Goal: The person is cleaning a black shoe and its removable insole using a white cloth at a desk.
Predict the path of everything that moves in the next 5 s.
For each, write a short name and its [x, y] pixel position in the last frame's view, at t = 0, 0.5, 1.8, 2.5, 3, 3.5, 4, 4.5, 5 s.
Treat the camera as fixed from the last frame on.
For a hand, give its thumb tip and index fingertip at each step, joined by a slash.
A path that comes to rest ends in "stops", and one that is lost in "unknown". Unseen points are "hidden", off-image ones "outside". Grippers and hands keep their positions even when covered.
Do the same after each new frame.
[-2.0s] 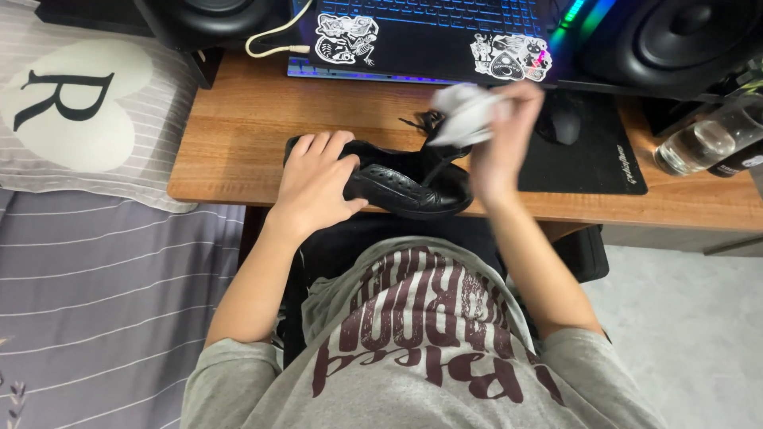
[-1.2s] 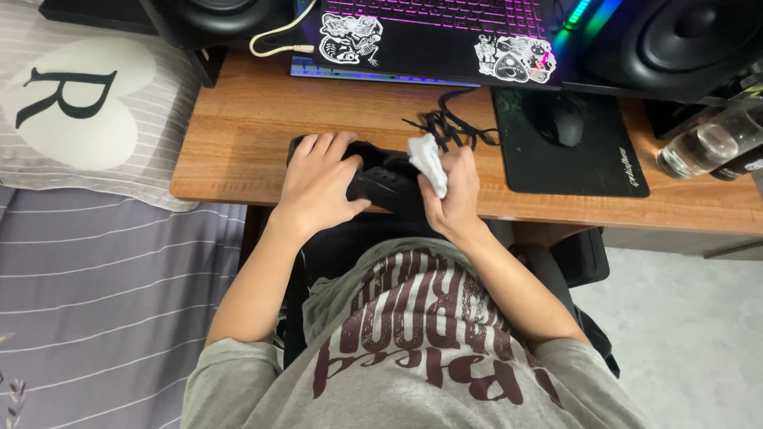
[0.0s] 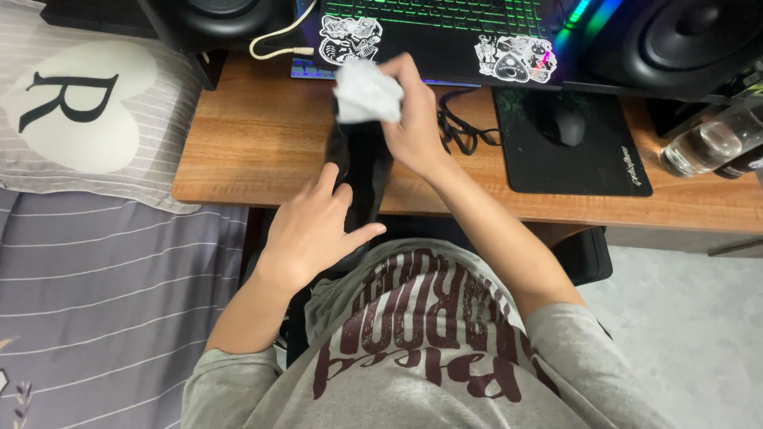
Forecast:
black shoe: [360, 169] [337, 196] [338, 193] [339, 190] [336, 190] [332, 183] [333, 185] [337, 175] [335, 174]
white cloth: [366, 93] [340, 92] [443, 203] [455, 196] [455, 197] [428, 190] stops
left hand: [382, 226]/[338, 210] [376, 237]/[371, 200] [401, 255]/[377, 202] [416, 247]/[381, 206] [417, 246]/[380, 205] [409, 237]/[369, 197] [411, 232]/[374, 188] [405, 234]/[374, 191] [404, 227]/[376, 191]
right hand: [384, 94]/[379, 84] [348, 91]/[339, 73] [388, 234]/[411, 205] [414, 213]/[420, 198] [414, 215]/[423, 193] [400, 211]/[417, 180] [400, 208]/[412, 183] [400, 209]/[407, 190] [399, 207]/[408, 190]

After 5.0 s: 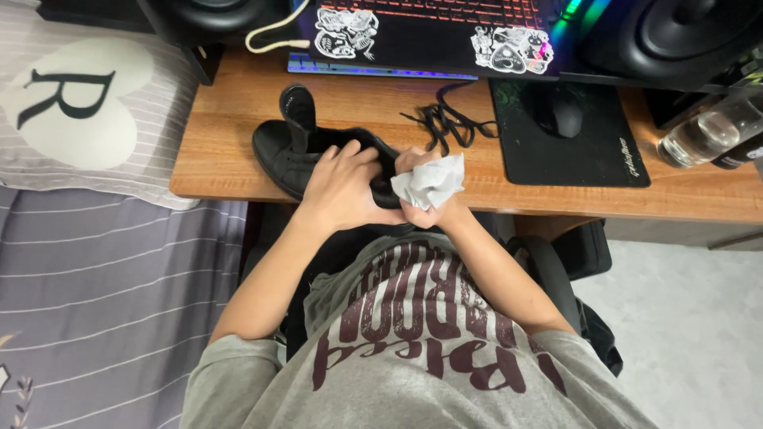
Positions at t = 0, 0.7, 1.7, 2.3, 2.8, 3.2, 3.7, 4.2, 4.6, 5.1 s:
black shoe: [334, 167] [326, 159] [318, 138] [295, 127] stops
white cloth: [429, 181] [430, 189] [410, 172] [439, 132] [563, 132] [484, 138] [541, 148] [368, 208] [360, 213] [428, 194]
black and yellow insole: hidden hidden [297, 117] [261, 141] [418, 214] [414, 201] [407, 184] [360, 167] [335, 161] [410, 187]
left hand: [403, 222]/[375, 186] [394, 196]/[373, 167] [266, 92]/[277, 83] [268, 149]/[191, 124] [317, 249]/[411, 155] [405, 156]/[428, 127] [386, 152]/[410, 120] [321, 156]/[412, 151] [291, 163]/[329, 93] [400, 216]/[425, 142]
right hand: [398, 201]/[407, 184] [393, 203]/[412, 185] [349, 193]/[381, 148] [386, 154]/[406, 129] [485, 128]/[517, 122] [435, 148]/[453, 137] [554, 160]/[545, 116] [354, 260]/[354, 221] [358, 245]/[352, 225] [403, 223]/[405, 175]

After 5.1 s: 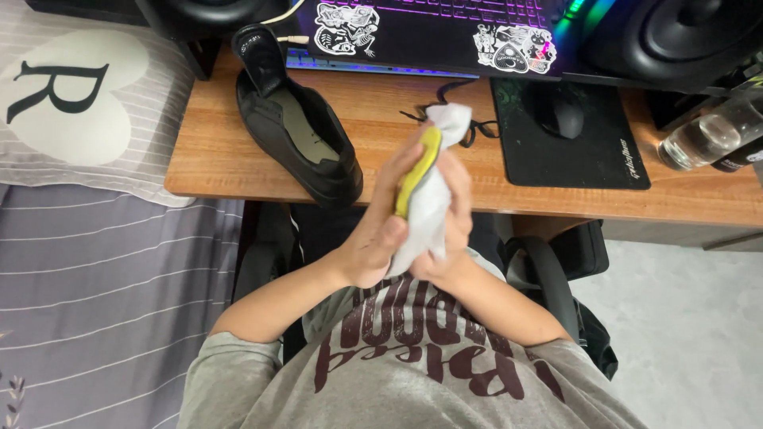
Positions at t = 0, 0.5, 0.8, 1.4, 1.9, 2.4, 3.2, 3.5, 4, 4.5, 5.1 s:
white cloth: [429, 197] [374, 225] [452, 193] [391, 214] [463, 171] [387, 212] [462, 150] [416, 171] [403, 206] [491, 153] [405, 204]
black and yellow insole: [411, 191] [361, 177] [415, 202] [377, 170] [420, 203] [362, 153] [424, 174] [398, 154] [403, 154] [444, 167] [407, 140]
left hand: [402, 220]/[427, 145] [338, 213]/[363, 143] [415, 233]/[435, 160] [363, 203]/[363, 127] [423, 217]/[438, 146] [355, 192]/[344, 120] [423, 202]/[425, 148] [387, 187]/[396, 131] [376, 176]/[411, 122] [437, 217]/[447, 147] [380, 179]/[405, 131]
right hand: [404, 226]/[406, 177] [360, 260]/[355, 241] [421, 212]/[426, 204] [375, 227]/[379, 216] [439, 161]/[452, 162] [373, 225]/[377, 210] [444, 144]/[457, 135] [406, 170]/[413, 155] [392, 202]/[396, 196] [460, 134]/[488, 120] [390, 201]/[401, 194]

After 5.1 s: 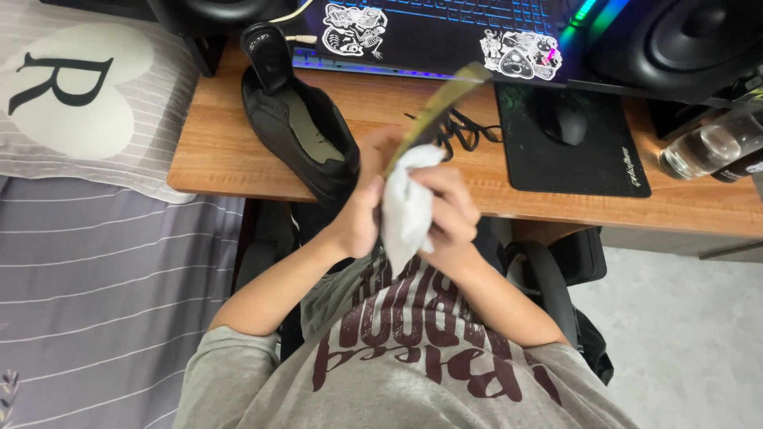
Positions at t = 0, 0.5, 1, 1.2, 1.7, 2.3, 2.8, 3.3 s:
white cloth: [408, 205] [468, 163] [380, 212] [397, 215] [518, 173] [372, 219] [456, 188] [386, 209]
black and yellow insole: [411, 141] [445, 150] [344, 102] [431, 122] [485, 148] [343, 97] [485, 115] [349, 101]
left hand: [383, 179]/[409, 132] [436, 205]/[440, 145] [338, 173]/[331, 116] [367, 180]/[395, 137] [444, 223]/[460, 164] [319, 150]/[334, 88] [415, 186]/[445, 141] [345, 164]/[335, 102]
right hand: [393, 201]/[404, 195] [443, 155]/[463, 144] [364, 221]/[370, 209] [379, 212]/[387, 205] [476, 145]/[522, 134] [360, 227]/[364, 219] [447, 176]/[457, 166] [377, 217]/[376, 204]

